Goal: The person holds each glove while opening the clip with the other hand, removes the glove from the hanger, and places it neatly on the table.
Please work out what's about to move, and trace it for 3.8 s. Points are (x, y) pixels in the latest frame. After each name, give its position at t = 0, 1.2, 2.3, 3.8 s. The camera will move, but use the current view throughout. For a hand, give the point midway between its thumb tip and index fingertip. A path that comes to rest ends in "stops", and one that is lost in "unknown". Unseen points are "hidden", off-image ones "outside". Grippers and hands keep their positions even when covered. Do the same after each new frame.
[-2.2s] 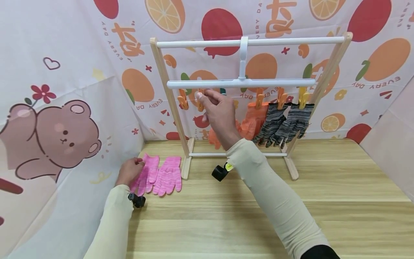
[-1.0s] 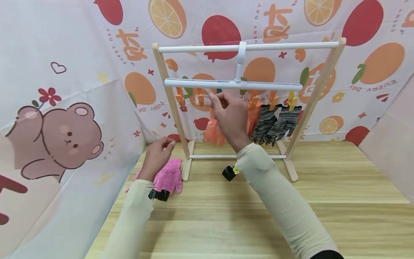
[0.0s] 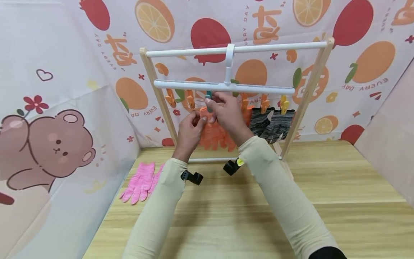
orange knit glove: (210, 131) (208, 132) (196, 139) (187, 145)
teal clip: (209, 96) (208, 104) stops
left hand: (195, 117) (191, 118) (186, 124) (179, 128)

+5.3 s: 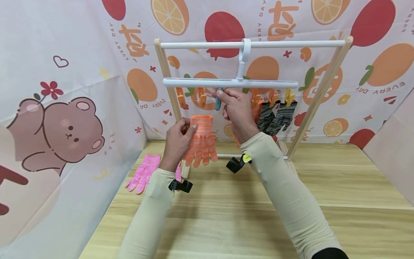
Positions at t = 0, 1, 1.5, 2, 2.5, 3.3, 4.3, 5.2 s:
orange knit glove: (202, 140) (199, 144) (196, 147) (193, 153) (191, 155) (189, 162) (185, 166) (184, 169)
left hand: (185, 125) (182, 129) (180, 131) (176, 136) (175, 139) (173, 144) (170, 148) (168, 150)

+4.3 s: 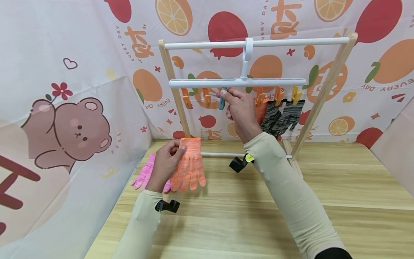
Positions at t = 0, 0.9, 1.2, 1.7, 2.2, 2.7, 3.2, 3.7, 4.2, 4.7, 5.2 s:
orange knit glove: (190, 164) (188, 167) (187, 167) (184, 171) (182, 173) (179, 177) (177, 180) (174, 183) (173, 185) (172, 190) (170, 193)
left hand: (175, 146) (173, 149) (172, 150) (169, 153) (167, 156) (163, 160) (162, 162) (159, 165) (158, 167) (157, 172) (156, 175)

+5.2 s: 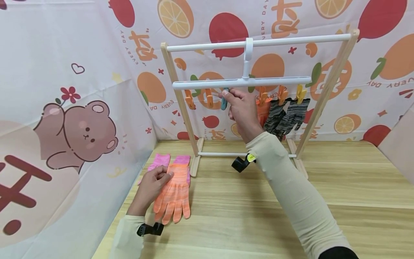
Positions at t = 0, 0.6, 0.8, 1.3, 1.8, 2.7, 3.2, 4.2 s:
orange knit glove: (175, 193) (173, 198) (172, 201) (172, 207) (173, 215) (172, 220) (170, 224) (177, 222)
teal clip: (224, 102) (224, 102) (224, 102) (224, 103) (224, 103) (224, 102) (224, 102) (225, 92)
left hand: (160, 175) (159, 179) (159, 181) (159, 187) (157, 192) (156, 200) (156, 201) (182, 178)

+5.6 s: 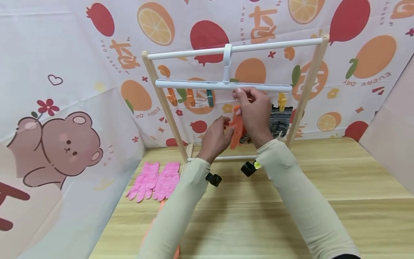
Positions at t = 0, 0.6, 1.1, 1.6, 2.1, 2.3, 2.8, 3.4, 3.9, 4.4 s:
orange knit glove: (237, 127) (237, 126) (232, 127) (232, 127) (233, 128) (231, 130) (225, 134) (220, 138) (218, 141) (214, 142)
left hand: (222, 124) (223, 118) (220, 117) (220, 118) (219, 119) (218, 120) (212, 123) (207, 126) (205, 128) (201, 128)
right hand: (226, 89) (231, 95) (225, 97) (223, 98) (226, 94) stops

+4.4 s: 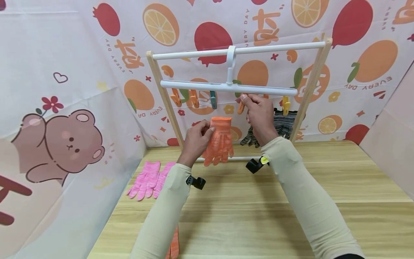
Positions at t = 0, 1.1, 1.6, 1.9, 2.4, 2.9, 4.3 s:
orange knit glove: (219, 140) (213, 143) (210, 145) (206, 146) (203, 148) (201, 148) (193, 153)
left hand: (203, 128) (197, 130) (193, 132) (190, 133) (186, 136) (185, 136) (175, 140)

